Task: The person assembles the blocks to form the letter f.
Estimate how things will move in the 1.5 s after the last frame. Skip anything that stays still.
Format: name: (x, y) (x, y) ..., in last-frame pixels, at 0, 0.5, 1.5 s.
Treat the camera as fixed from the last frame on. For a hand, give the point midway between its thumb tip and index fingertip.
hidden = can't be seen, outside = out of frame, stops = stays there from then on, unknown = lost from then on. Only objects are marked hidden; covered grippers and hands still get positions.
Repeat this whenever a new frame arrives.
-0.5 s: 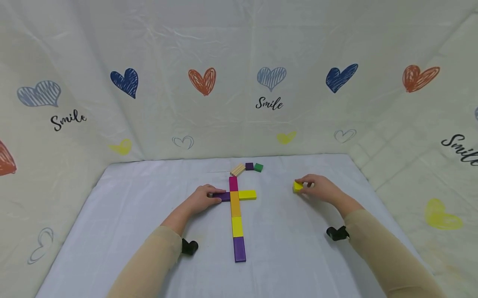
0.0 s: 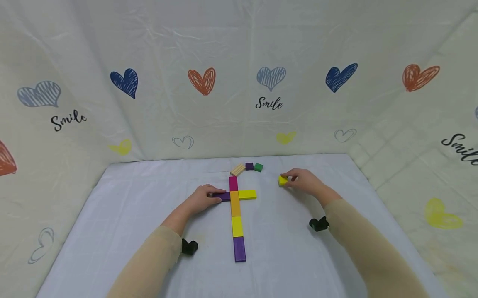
small yellow cube block: (283, 180) (268, 176) hidden
right hand: (290, 181) (274, 178) unknown

